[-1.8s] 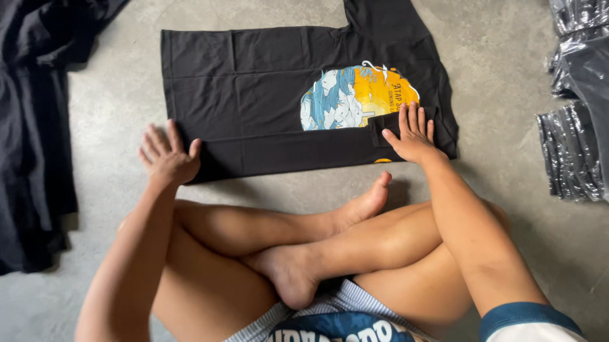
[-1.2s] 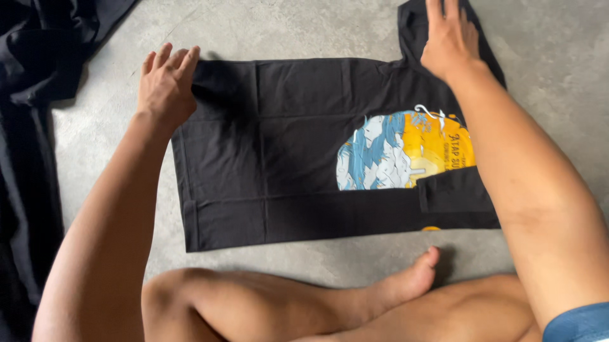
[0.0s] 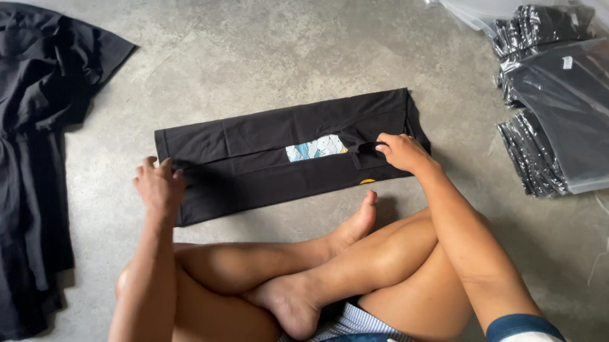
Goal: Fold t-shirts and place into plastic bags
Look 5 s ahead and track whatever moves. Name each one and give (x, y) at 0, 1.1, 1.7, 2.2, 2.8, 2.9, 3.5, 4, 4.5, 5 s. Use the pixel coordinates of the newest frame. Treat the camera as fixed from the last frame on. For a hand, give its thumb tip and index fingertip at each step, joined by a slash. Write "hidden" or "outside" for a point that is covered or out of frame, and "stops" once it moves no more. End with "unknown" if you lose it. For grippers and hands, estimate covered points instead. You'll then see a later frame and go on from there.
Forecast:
black printed t-shirt: (293, 157) (293, 159) (294, 156) (290, 153) (267, 158) (256, 157) (352, 136) (358, 136) (356, 138) (350, 137)
left hand: (186, 175)/(179, 165) (341, 118)/(329, 108) (185, 173)/(151, 168) (162, 152)/(144, 149) (150, 144)/(135, 132) (138, 141)/(130, 125) (350, 94)/(354, 77) (410, 93)/(402, 77) (297, 112)/(291, 113) (290, 119)/(285, 108)
right hand: (380, 151)/(377, 151) (369, 125)/(375, 104) (336, 146)/(344, 119) (211, 214)/(207, 201) (159, 234)/(169, 237) (159, 236)/(167, 238) (390, 161)/(380, 144) (416, 162)/(417, 146) (413, 145)/(416, 142) (409, 150)/(416, 144)

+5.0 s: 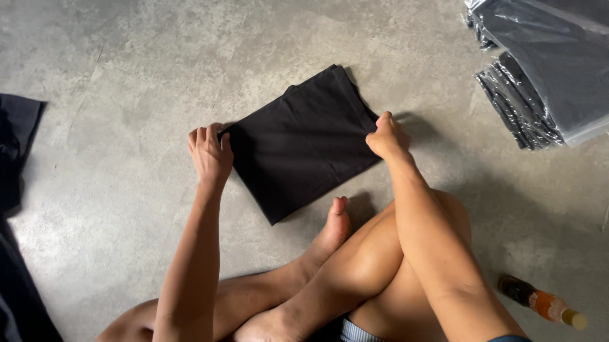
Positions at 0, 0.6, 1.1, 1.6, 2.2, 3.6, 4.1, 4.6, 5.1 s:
black printed t-shirt: (303, 143) (296, 142) (296, 142) (298, 151) (300, 148) (301, 146) (298, 142) (294, 159) (215, 269)
left hand: (231, 141)/(221, 131) (265, 164)/(237, 141) (295, 206)/(281, 177) (287, 226)/(284, 217) (280, 226)/(280, 225) (340, 205)/(328, 186) (347, 157)/(350, 133) (264, 199)/(265, 175) (90, 311)/(93, 322)
right hand: (373, 138)/(380, 129) (298, 131)/(295, 106) (344, 115)/(359, 94) (373, 152)/(387, 148) (375, 144)/(390, 139) (362, 148)/(370, 143) (384, 108)/(365, 76) (343, 137)/(337, 122) (305, 202)/(298, 190)

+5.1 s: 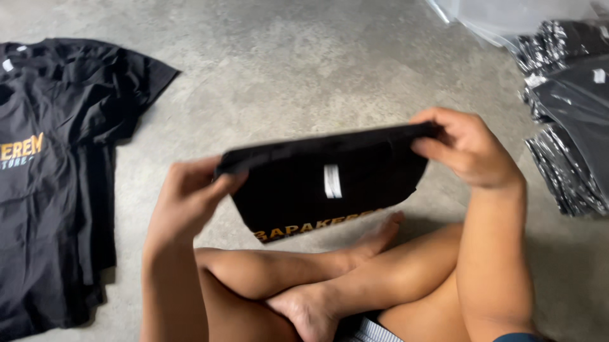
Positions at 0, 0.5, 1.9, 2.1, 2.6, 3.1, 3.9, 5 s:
black printed t-shirt: (325, 182) (288, 138) (290, 137) (290, 172) stops
left hand: (245, 176)/(241, 186) (248, 171)/(237, 175) (237, 123)/(229, 115) (266, 153)/(256, 132) (295, 220)/(279, 195) (300, 234)/(273, 191) (278, 178)/(259, 158) (301, 175)/(282, 151)
right hand: (410, 147)/(405, 140) (342, 132)/(347, 128) (322, 104)/(326, 101) (320, 116)/(323, 104) (320, 191)/(330, 170) (316, 138)/(317, 125) (291, 162)/(295, 139) (297, 160)/(306, 134)

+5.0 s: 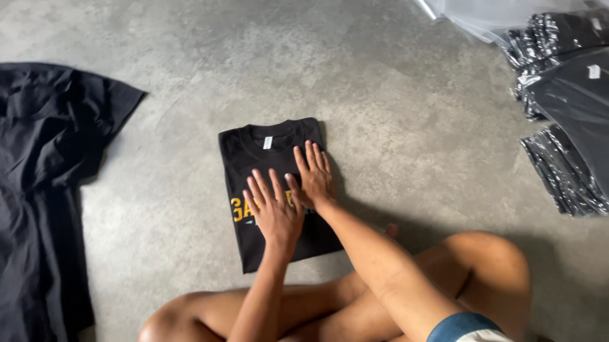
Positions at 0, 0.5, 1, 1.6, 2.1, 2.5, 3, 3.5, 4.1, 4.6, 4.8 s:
clear plastic bag: hidden hidden (461, 12) (363, 98) (343, 142) (287, 184) (275, 178) (281, 181) (279, 187) (272, 210) (279, 200)
left hand: (294, 200)/(271, 177) (319, 200)/(294, 176) (319, 200)/(294, 180) (318, 218)/(293, 194) (288, 229)/(289, 208) (273, 233)/(276, 222) (280, 232)/(281, 229) (299, 245)/(303, 228) (298, 244)/(297, 227) (259, 249)/(259, 234) (298, 251)/(305, 234)
right hand: (288, 182)/(296, 153) (379, 81)/(386, 67) (431, 41)/(446, 23) (366, 163)/(367, 153) (335, 203)/(333, 194) (308, 229)/(304, 227) (305, 225)/(302, 228) (293, 234)/(300, 215) (296, 236)/(305, 233) (312, 239)/(298, 219) (321, 218)/(312, 202)

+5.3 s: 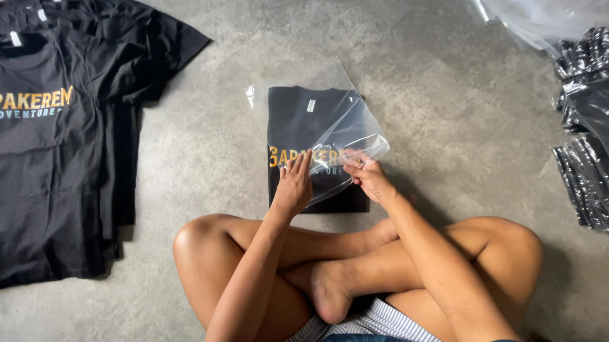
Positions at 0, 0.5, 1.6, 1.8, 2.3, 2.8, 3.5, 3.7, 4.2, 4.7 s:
black printed t-shirt: (318, 150) (318, 150) (331, 160) (348, 163) (349, 166) (359, 154) (321, 192) (326, 180) (350, 153) (380, 154)
clear plastic bag: (314, 128) (245, 117) (236, 123) (236, 123) (236, 123) (240, 126) (238, 128) (279, 129) (353, 128) (388, 145)
left hand: (307, 187)/(310, 156) (270, 173)/(253, 155) (309, 189)/(294, 184) (329, 197)/(330, 174) (302, 186)/(291, 168) (285, 170)/(283, 168) (280, 155)/(276, 161) (332, 182)/(326, 187) (329, 175)/(296, 152) (346, 194)/(336, 194)
right hand: (344, 170)/(347, 158) (351, 170)/(359, 164) (364, 161)/(383, 144) (358, 167)/(351, 146) (354, 165)/(360, 167) (366, 161)/(370, 152) (331, 198)/(320, 197) (332, 185)/(325, 181) (357, 160)/(359, 151) (384, 130)/(390, 126)

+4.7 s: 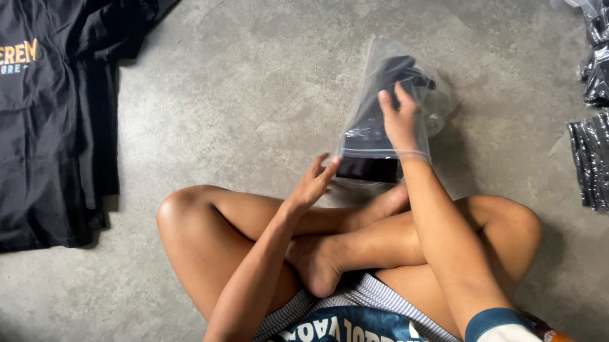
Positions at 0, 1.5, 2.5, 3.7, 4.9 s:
black printed t-shirt: (379, 122) (388, 104) (389, 96) (378, 92) (347, 85)
clear plastic bag: (388, 112) (397, 94) (417, 63) (372, 100) (349, 91)
left hand: (339, 165)/(330, 164) (384, 126)/(381, 89) (398, 57)/(400, 57) (415, 93)/(423, 47) (332, 150)/(310, 125)
right hand: (386, 95)/(393, 90) (344, 181)/(340, 157) (365, 94)/(361, 94) (455, 96)/(466, 94) (341, 170)/(350, 143)

